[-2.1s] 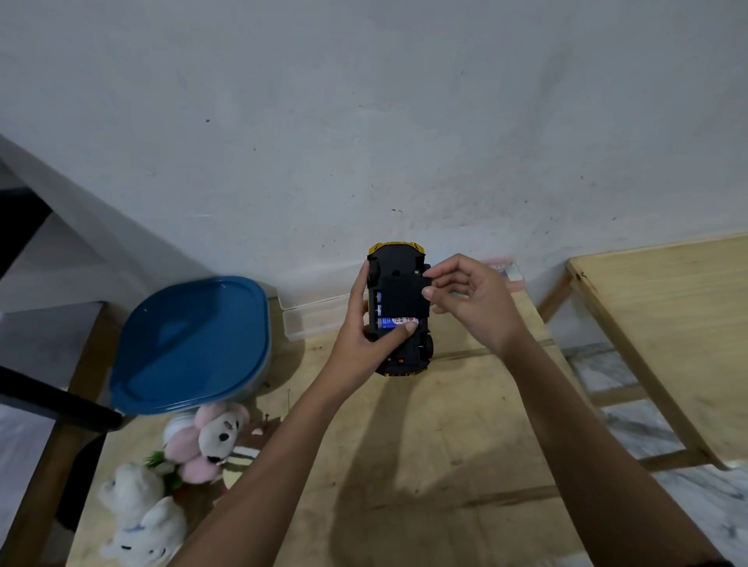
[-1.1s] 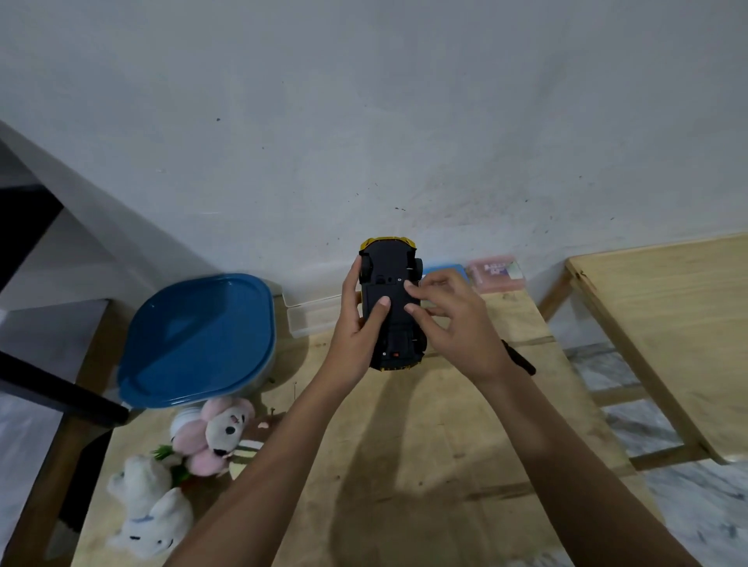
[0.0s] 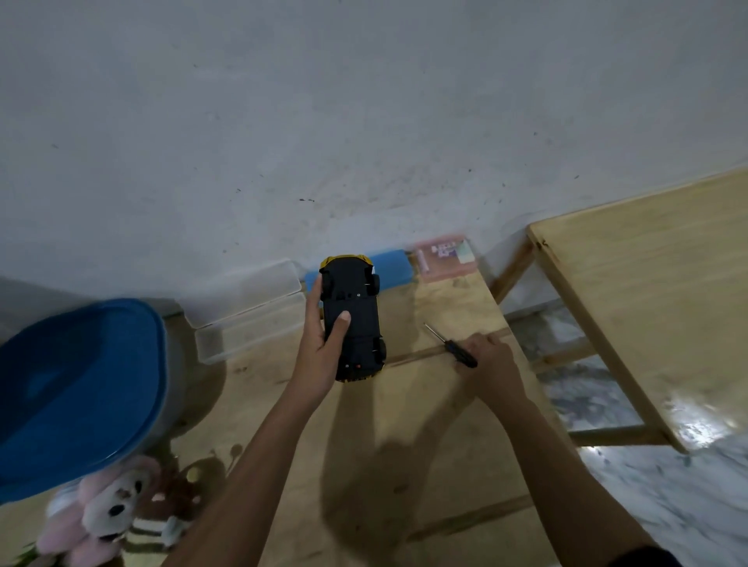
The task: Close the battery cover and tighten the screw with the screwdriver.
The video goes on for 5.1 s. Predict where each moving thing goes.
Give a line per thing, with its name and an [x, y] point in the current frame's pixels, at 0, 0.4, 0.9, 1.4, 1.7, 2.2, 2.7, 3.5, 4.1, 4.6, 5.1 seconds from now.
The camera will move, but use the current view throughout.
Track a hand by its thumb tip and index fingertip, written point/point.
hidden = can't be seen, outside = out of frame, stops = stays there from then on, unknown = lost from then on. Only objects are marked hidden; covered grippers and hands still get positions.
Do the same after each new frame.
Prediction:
yellow toy car: [352, 317] [344, 289] [307, 267] [294, 290] [278, 294] [259, 300] [254, 298] [246, 297] [249, 301] [248, 294] [249, 292]
black-handled screwdriver: [452, 347] [439, 257] [378, 217] [353, 250] [335, 274] [319, 289] [303, 284] [292, 282] [288, 285] [288, 290] [280, 291]
left hand: [347, 311]/[325, 272] [338, 283]/[311, 241] [299, 255]/[254, 200] [291, 274]/[241, 221] [270, 285]/[224, 232] [255, 290]/[202, 233] [248, 289]/[194, 229] [238, 287]/[182, 226] [245, 291]/[191, 230] [240, 285]/[191, 223] [240, 285]/[192, 223]
right hand: [456, 365]/[465, 356] [443, 271]/[441, 257] [388, 198]/[390, 199] [367, 226]/[367, 226] [337, 256]/[355, 235] [333, 244]/[357, 267] [325, 260]/[333, 254] [313, 227]/[336, 225] [310, 250]/[331, 225] [310, 260]/[334, 244] [309, 242]/[337, 252]

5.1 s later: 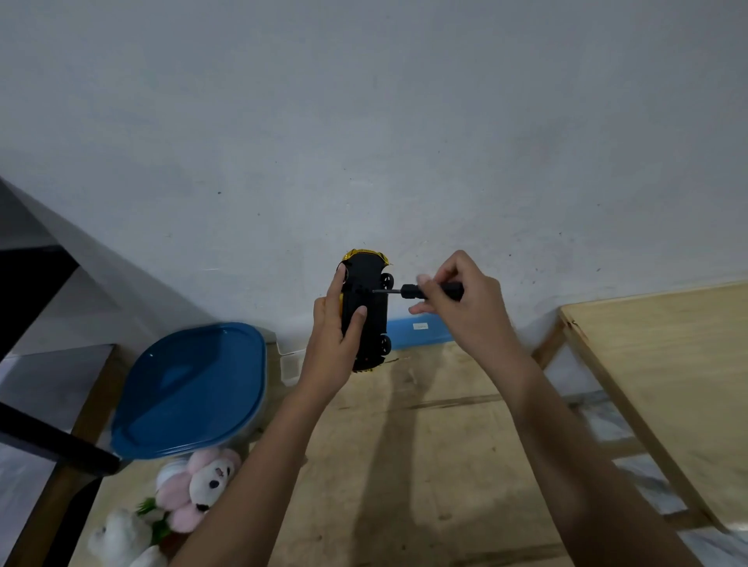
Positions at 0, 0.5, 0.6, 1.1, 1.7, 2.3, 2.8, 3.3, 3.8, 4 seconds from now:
yellow toy car: [367, 309] [369, 318] [369, 317] [361, 329] [374, 345] [428, 328] [481, 325] [495, 329] [506, 328] [493, 340]
black-handled screwdriver: [416, 291] [416, 297] [417, 296] [409, 310] [421, 329] [490, 305] [544, 299] [552, 307] [550, 308] [552, 316]
left hand: [363, 303]/[342, 262] [365, 310]/[347, 268] [365, 311]/[348, 268] [360, 320]/[343, 277] [374, 335]/[355, 290] [421, 319]/[402, 276] [469, 317]/[447, 277] [482, 320]/[461, 283] [495, 318]/[472, 280] [482, 327]/[459, 292]
right hand: [420, 275]/[435, 284] [416, 292]/[432, 287] [425, 272]/[440, 285] [419, 287]/[428, 302] [424, 313]/[437, 309] [480, 302]/[490, 297] [531, 305]/[535, 290] [541, 303]/[541, 305] [539, 314]/[533, 299] [543, 321]/[535, 306]

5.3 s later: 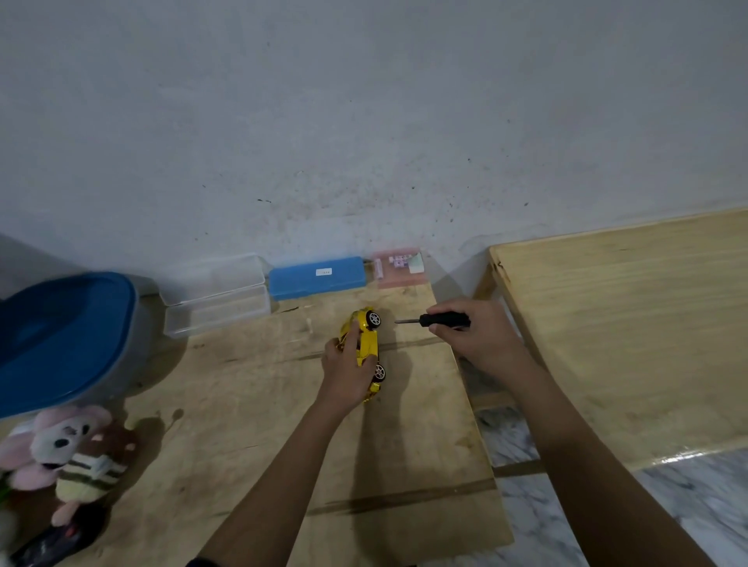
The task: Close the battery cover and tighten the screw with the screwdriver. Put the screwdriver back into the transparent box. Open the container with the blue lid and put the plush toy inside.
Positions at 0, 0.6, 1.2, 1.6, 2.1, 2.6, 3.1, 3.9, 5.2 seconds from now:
yellow toy car: [365, 351] [376, 358] stops
black-handled screwdriver: [434, 319] [447, 319] [337, 282] [196, 258] [160, 285] [118, 268] [118, 268] [118, 268] hidden
narrow transparent hinged box: [215, 297] [215, 297] [215, 297] [215, 297] [226, 300] [227, 294] [222, 297] [228, 290] [181, 297]
left hand: [371, 350]/[352, 317] [398, 362]/[371, 324] [392, 363]/[361, 324] [218, 310]/[192, 290] [198, 318]/[171, 305] [199, 311]/[171, 297] [199, 304]/[174, 295] [195, 294]/[178, 291] outside
right hand: [431, 322]/[427, 308] [443, 330]/[439, 314] [385, 312]/[383, 298] [272, 295]/[271, 285] [234, 311]/[229, 306] [228, 286]/[216, 273] [232, 289]/[225, 282] [238, 293]/[236, 286] outside

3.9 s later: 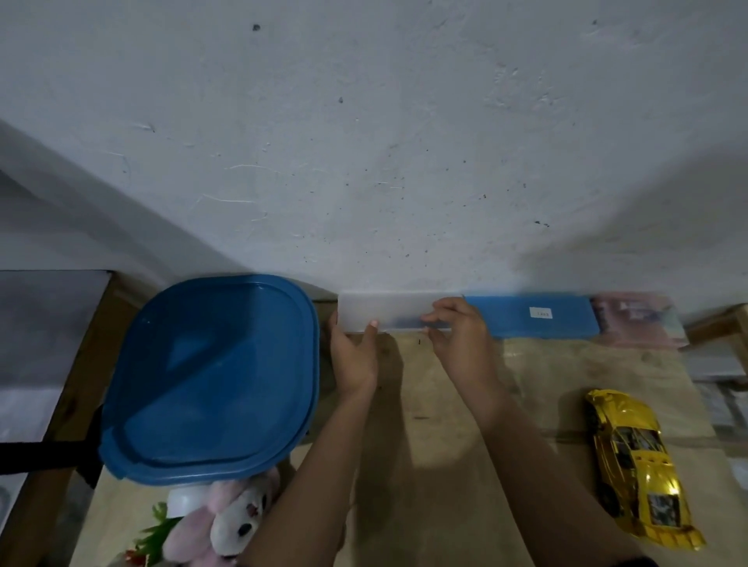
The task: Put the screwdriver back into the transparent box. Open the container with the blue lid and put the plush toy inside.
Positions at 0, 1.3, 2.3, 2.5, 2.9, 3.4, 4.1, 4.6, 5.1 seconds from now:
blue container lid: [213, 378] [213, 378] [205, 375] [190, 379] [241, 367] [484, 457] [476, 462] stops
pink flower-headed plush: [224, 521] [224, 521] [224, 521] [224, 521] [224, 521] [224, 521] [224, 521] [219, 521] [223, 505]
striped bee plush: [276, 561] [276, 561] [276, 561] [276, 561] [276, 561] [276, 561] [276, 561] [308, 533] [311, 504]
left hand: [374, 319]/[343, 306] [155, 495]/[82, 429] [135, 504]/[117, 425] [136, 501]/[107, 434] [148, 497]/[105, 436] [177, 460]/[136, 406] [100, 511]/[87, 472] outside outside
right hand: [430, 327]/[425, 315] [162, 432]/[153, 425] [89, 475]/[113, 450] [65, 469]/[88, 455] [117, 480]/[126, 470] [420, 548]/[430, 540] [384, 545]/[388, 530] outside/[233, 484] [177, 555]/[241, 465]

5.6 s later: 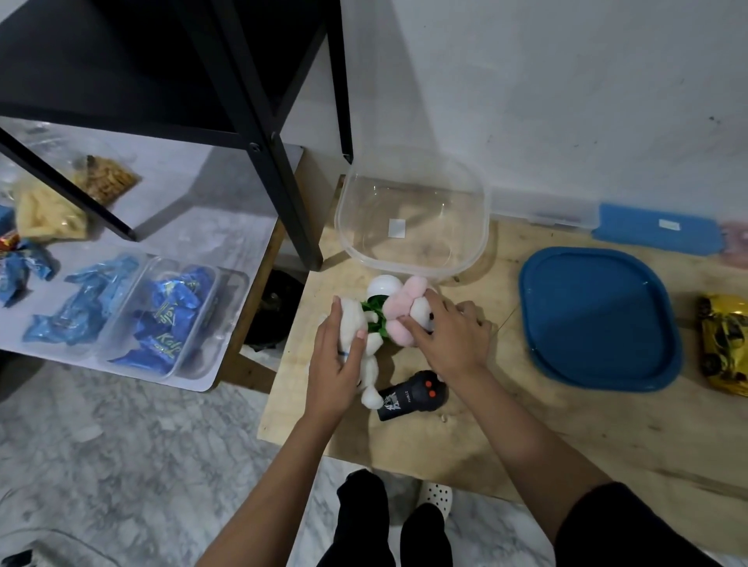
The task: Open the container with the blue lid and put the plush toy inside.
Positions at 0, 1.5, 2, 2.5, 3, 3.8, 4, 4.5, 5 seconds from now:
white rabbit plush: [356, 345] [387, 177] [398, 198] [393, 202] [391, 204] [384, 208] stops
pink flower-headed plush: [409, 310] [427, 157] [434, 192] [424, 185] [425, 186] stops
striped bee plush: [470, 318] [431, 219] [424, 247] [427, 228] [426, 229] [434, 236] stops
artificial plant in white pot: [379, 304] [379, 304] [379, 304] [379, 304] [379, 304] [379, 304] [386, 314] [387, 314] [413, 301]
black remote control: [413, 395] [413, 395] [413, 395] [413, 395] [413, 395] [413, 395] [412, 396] [425, 397] [510, 348]
left hand: [362, 331]/[338, 294] [404, 137]/[382, 121] [396, 190]/[391, 152] [403, 217]/[409, 180] [393, 218]/[400, 188] [390, 290]/[372, 275] [397, 299]/[381, 277] [401, 289]/[384, 283] [425, 274]/[424, 253]
right hand: [404, 315]/[424, 295] [424, 154]/[433, 156] [431, 192]/[459, 188] [408, 239]/[429, 178] [417, 230]/[428, 180] [444, 366]/[461, 367] [416, 381]/[452, 392] [408, 380]/[454, 392] [482, 333]/[532, 323]

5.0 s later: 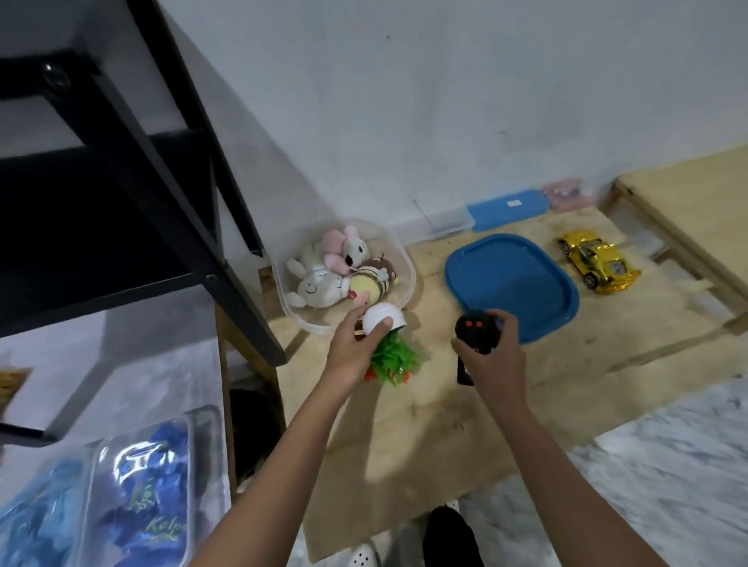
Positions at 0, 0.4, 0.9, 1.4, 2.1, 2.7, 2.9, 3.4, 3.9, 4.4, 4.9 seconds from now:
white rabbit plush: [317, 283] [317, 283] [317, 283] [317, 283] [317, 283] [327, 293] [330, 295] [338, 299] [337, 299] hidden hidden
artificial plant in white pot: [388, 344] [336, 291] [343, 314] [348, 314] [347, 318] stops
black remote control: [476, 341] [432, 257] [387, 261] [386, 262] [385, 266] [389, 245] [385, 242] [370, 251] [367, 245] [369, 261] [371, 261]
left hand: [387, 318]/[375, 302] [331, 262]/[322, 265] [342, 285]/[326, 287] [330, 291]/[301, 298] [338, 318]/[333, 301] [320, 234]/[316, 223] [321, 243]/[320, 229] [329, 253]/[320, 254] [330, 256]/[316, 235] [330, 264]/[317, 243] [330, 265]/[315, 244]
right hand: [452, 341]/[481, 314] [418, 261]/[431, 230] [379, 265]/[381, 238] [378, 264]/[380, 238] [377, 269]/[377, 243] [380, 251]/[376, 222] [380, 246]/[381, 218] [376, 261]/[372, 239] [383, 263]/[361, 229] [350, 265]/[360, 245] [343, 288]/[365, 254]

